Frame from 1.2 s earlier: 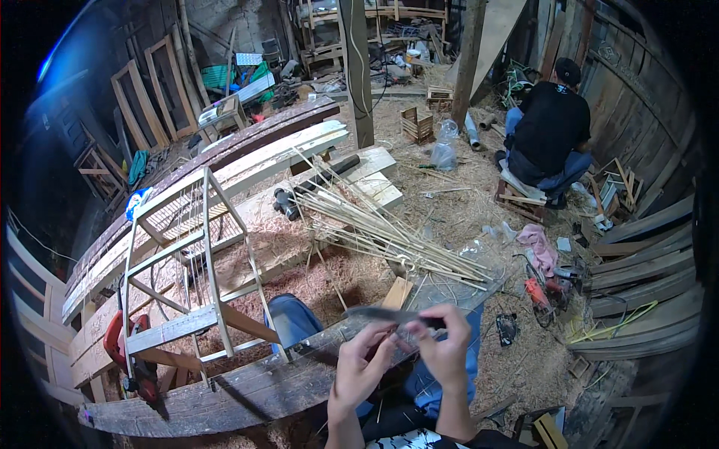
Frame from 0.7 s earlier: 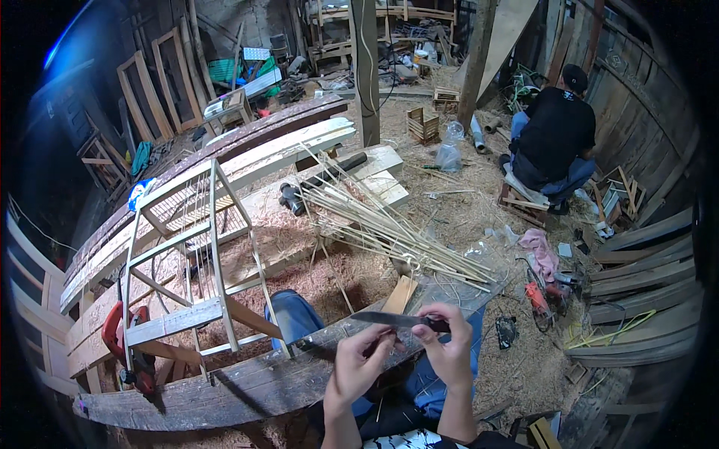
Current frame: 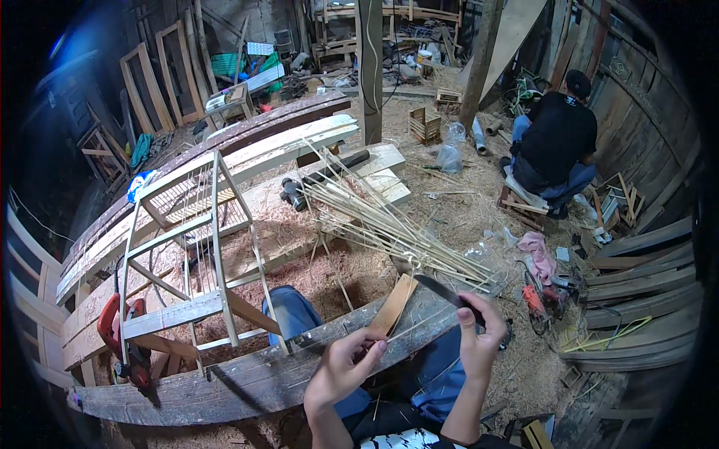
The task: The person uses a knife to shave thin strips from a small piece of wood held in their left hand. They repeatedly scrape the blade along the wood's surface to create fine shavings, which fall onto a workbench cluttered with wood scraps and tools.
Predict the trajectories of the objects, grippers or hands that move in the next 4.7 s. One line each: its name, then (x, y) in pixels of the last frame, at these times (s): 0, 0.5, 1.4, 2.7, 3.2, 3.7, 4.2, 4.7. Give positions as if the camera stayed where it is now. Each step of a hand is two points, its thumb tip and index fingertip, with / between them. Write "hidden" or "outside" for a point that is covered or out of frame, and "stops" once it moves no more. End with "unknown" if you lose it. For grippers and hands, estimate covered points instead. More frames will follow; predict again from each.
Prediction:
knife with dark handle: (452, 299) (368, 332) (374, 345) (378, 336) (383, 328) (400, 324) (379, 336) (476, 291)
thin wooden stick: (418, 324) (420, 291) (428, 283) (415, 274) (418, 278) (427, 297) (425, 302) (387, 289)
left hand: (383, 345)/(385, 341) (384, 336)/(392, 330) (388, 343)/(393, 336) (378, 334)/(384, 318) (382, 339)/(388, 322) (384, 345)/(390, 336) (383, 346)/(389, 340) (363, 337)/(371, 325)
right hand: (454, 308)/(460, 295) (388, 343)/(416, 296) (389, 354)/(421, 331) (386, 345)/(418, 325) (396, 338)/(428, 324) (410, 334)/(444, 320) (395, 342)/(425, 325) (476, 302)/(496, 304)

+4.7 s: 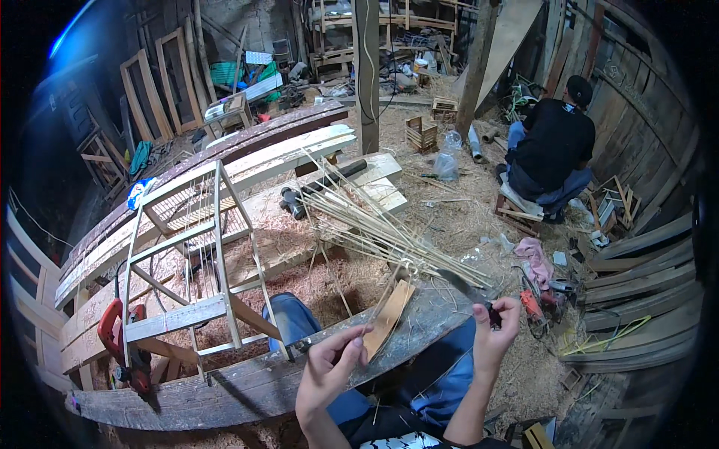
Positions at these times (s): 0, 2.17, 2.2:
knife with dark handle: (472, 295) (376, 341) (383, 337)
thin wooden stick: (385, 294) (411, 312) (411, 305)
left hand: (362, 341)/(370, 329) (379, 347)/(384, 336) (377, 347)/(381, 337)
right hand: (472, 306)/(492, 307) (393, 348)/(415, 328) (402, 342)/(422, 322)

